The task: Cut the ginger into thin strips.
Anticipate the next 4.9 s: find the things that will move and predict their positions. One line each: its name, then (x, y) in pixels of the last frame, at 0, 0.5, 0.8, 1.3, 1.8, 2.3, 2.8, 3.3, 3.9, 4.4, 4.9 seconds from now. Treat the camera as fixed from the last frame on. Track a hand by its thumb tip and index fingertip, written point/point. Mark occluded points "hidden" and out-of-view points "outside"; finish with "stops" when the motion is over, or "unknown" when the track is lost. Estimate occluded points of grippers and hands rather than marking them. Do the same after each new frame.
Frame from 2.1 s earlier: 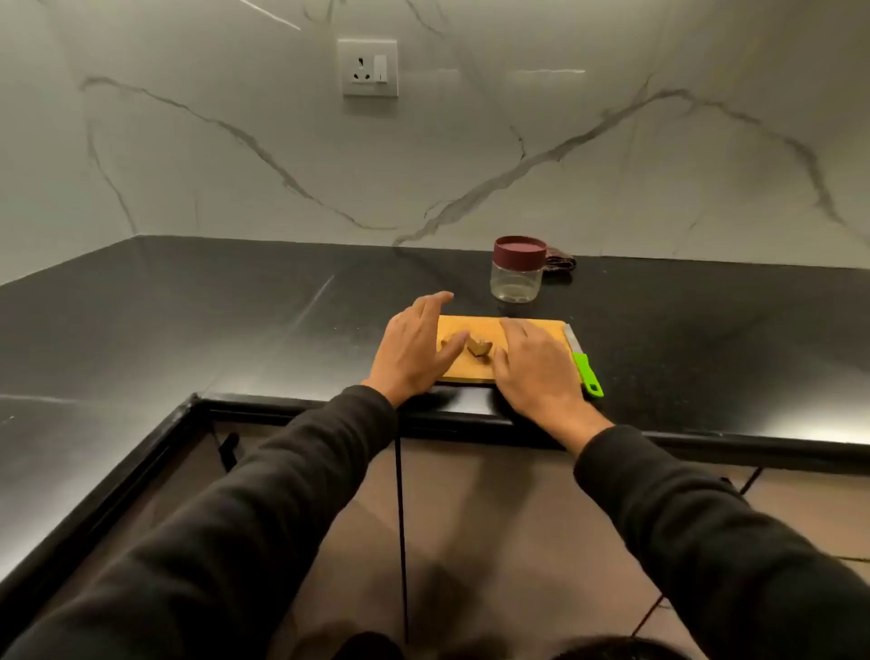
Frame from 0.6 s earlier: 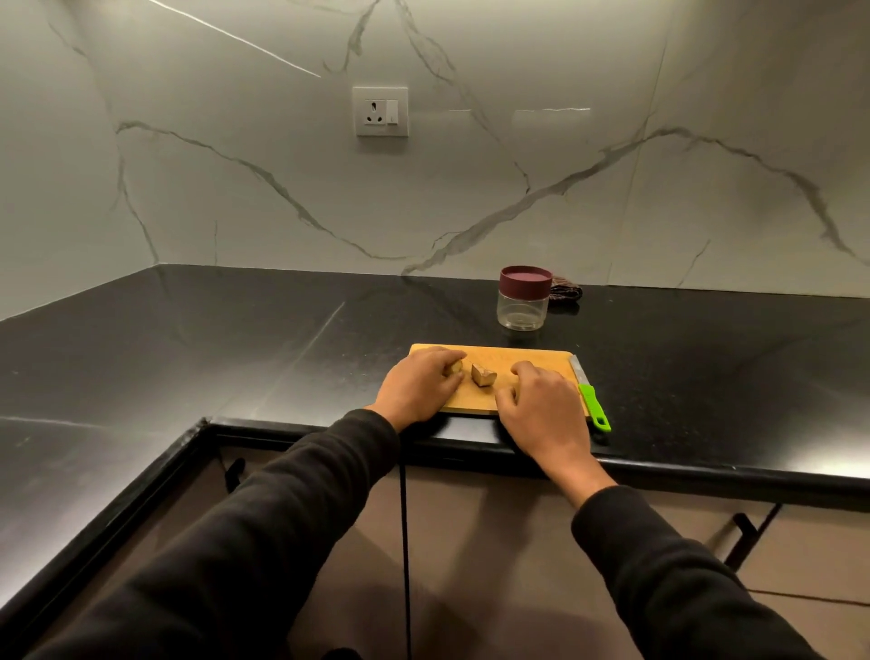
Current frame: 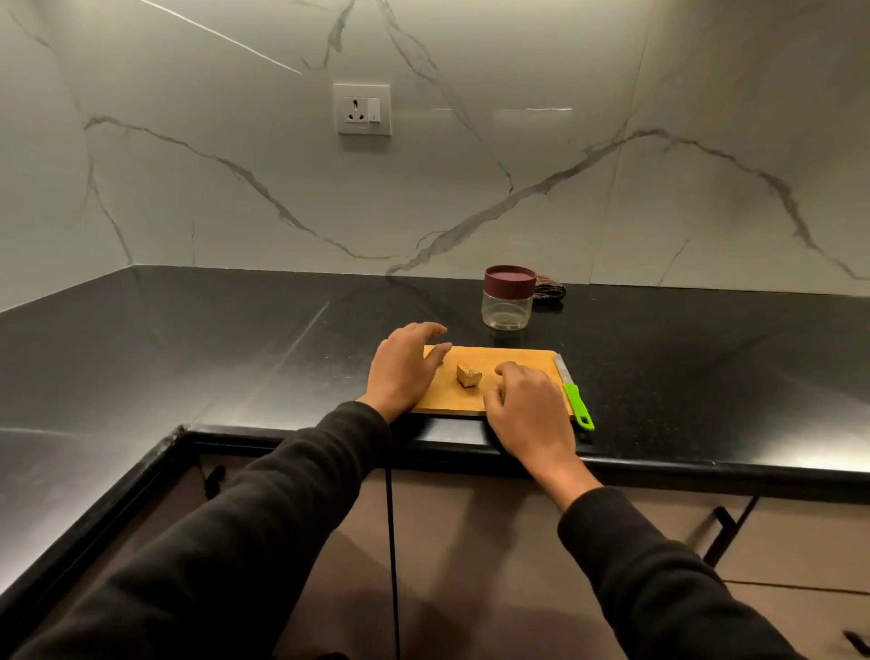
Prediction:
green-handled knife: (574, 393) (574, 393) (570, 387) (564, 376) (518, 371) (516, 385) (516, 387) (503, 384) (490, 377) (489, 376) (483, 375)
left hand: (446, 345)/(442, 328) (478, 374)/(470, 365) (476, 376)/(477, 365) (475, 374)/(476, 359) (477, 382)/(477, 369) (464, 376)/(469, 365) (476, 380)/(472, 372) (476, 378)/(474, 371) (466, 379)/(474, 372) stops
right hand: (493, 378)/(495, 377) (496, 374)/(493, 370) (540, 368)/(548, 356) (574, 377)/(577, 389) (518, 374)/(514, 364) (520, 386)/(508, 361) (513, 392)/(505, 355) (508, 397)/(499, 355) (495, 391)/(487, 352) (494, 389)/(482, 352) (491, 383)/(476, 351)

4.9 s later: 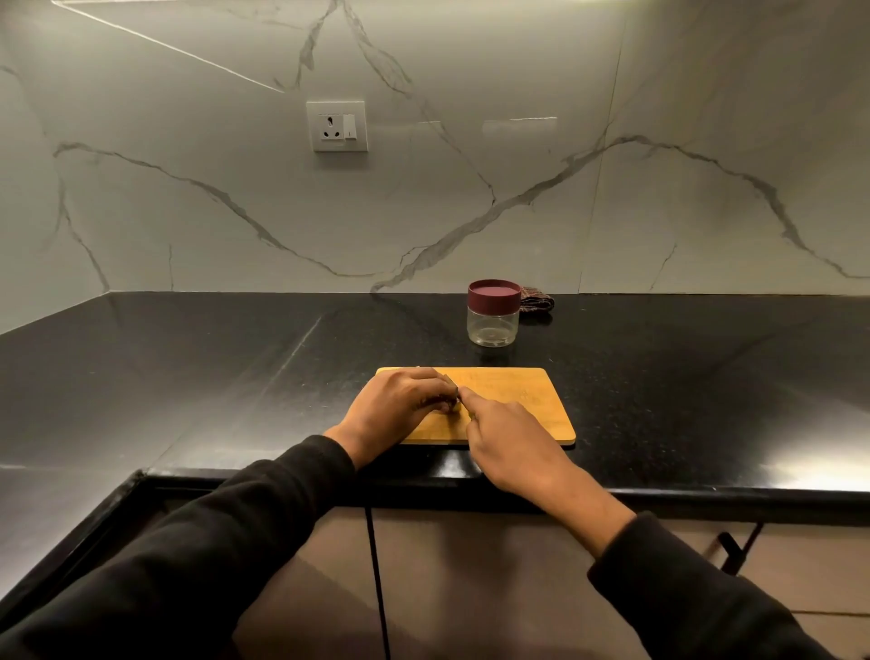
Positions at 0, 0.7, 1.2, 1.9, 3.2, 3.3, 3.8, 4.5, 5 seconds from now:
green-handled knife: (462, 403) (463, 418) (476, 425) (487, 439) (455, 395) (454, 395) (453, 395) (468, 420) (469, 426)
right hand: (472, 410)/(456, 374) (476, 439)/(462, 393) (490, 445)/(477, 400) (503, 445)/(479, 413) (473, 412)/(457, 371) (470, 410)/(455, 369) (468, 417)/(456, 371) (482, 441)/(468, 393) (484, 443)/(472, 395)

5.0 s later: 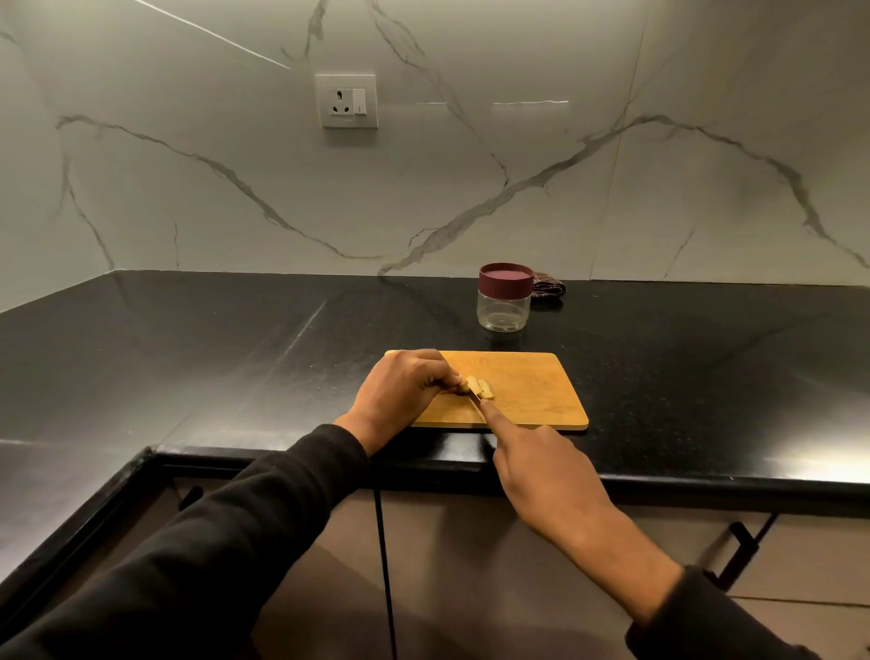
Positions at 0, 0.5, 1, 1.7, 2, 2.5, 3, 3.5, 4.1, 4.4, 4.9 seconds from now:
green-handled knife: (481, 410) (486, 412) (500, 399) (478, 388) (474, 386) (462, 374) (467, 389) (486, 408) (482, 399) (488, 388) (501, 388)
bunch of thin ginger slices: (480, 388) (480, 388) (485, 380) (487, 380) (487, 380) (487, 380) (487, 380) (487, 380) (487, 380) (480, 372) (490, 370)
right hand: (496, 427)/(485, 379) (506, 434)/(490, 383) (515, 419)/(506, 371) (498, 406)/(482, 362) (493, 401)/(475, 359) (485, 393)/(463, 352) (484, 408)/(465, 368) (509, 430)/(488, 382) (503, 411)/(482, 369) (509, 394)/(483, 358) (521, 396)/(496, 355)

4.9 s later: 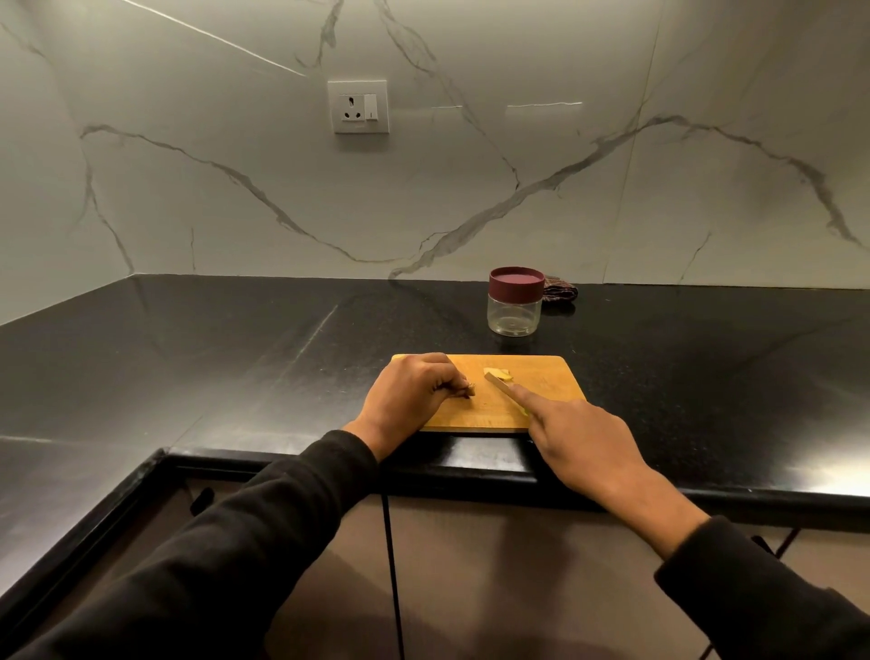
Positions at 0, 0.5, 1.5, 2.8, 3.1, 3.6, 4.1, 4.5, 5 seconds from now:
green-handled knife: (510, 393) (481, 385) (469, 379) stops
right hand: (530, 402)/(505, 360) (503, 394)/(481, 355) (489, 396)/(470, 356) (486, 407)/(470, 362) (484, 400)/(467, 363) (481, 405)/(468, 360) (486, 400)/(469, 360) (481, 397)/(463, 363) (484, 390)/(465, 360)

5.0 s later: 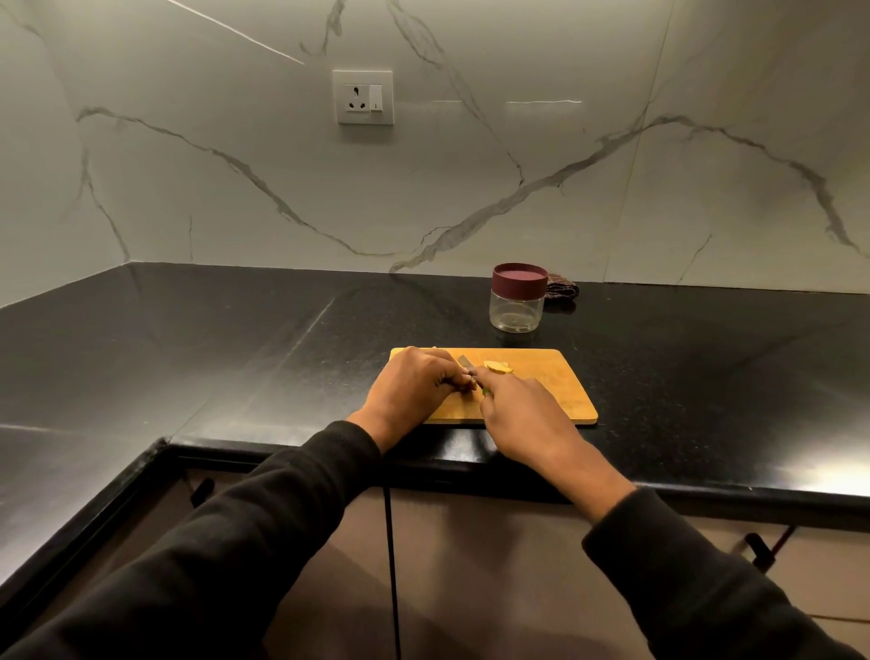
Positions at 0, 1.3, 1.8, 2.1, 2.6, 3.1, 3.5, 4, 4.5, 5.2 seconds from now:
green-handled knife: (472, 372) (474, 374) (472, 375) (474, 380) (478, 392) (491, 407) (507, 408) (517, 406) (531, 387) (510, 403)
right hand: (489, 386)/(470, 355) (488, 388)/(471, 361) (487, 392)/(470, 356) (486, 396)/(470, 359) (494, 417)/(481, 372) (507, 431)/(490, 385) (523, 425)/(504, 380) (530, 416)/(513, 369) (540, 400)/(527, 355) (520, 413)/(507, 372)

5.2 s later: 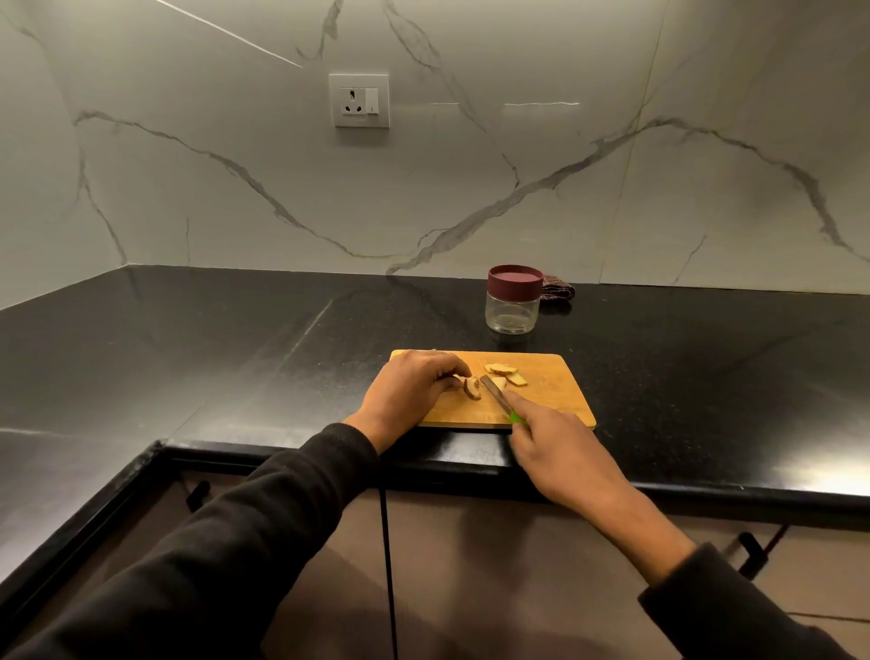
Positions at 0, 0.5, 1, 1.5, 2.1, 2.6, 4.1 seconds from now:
green-handled knife: (504, 404) (504, 402) (500, 401) (504, 396) (502, 399) (494, 400) (475, 385)
ginger chunk: (472, 388) (474, 388) (488, 385) (494, 377) stops
left hand: (457, 378)/(468, 371) (466, 381)/(470, 371) (452, 365)/(456, 364) (452, 367)/(456, 361) (440, 364)/(446, 346) (458, 383)/(457, 371) (462, 384)/(465, 376)
right hand: (514, 414)/(501, 373) (511, 412)/(502, 367) (513, 413)/(499, 370) (519, 403)/(501, 361) (515, 406)/(503, 362) (504, 405)/(493, 365) (478, 385)/(469, 353)

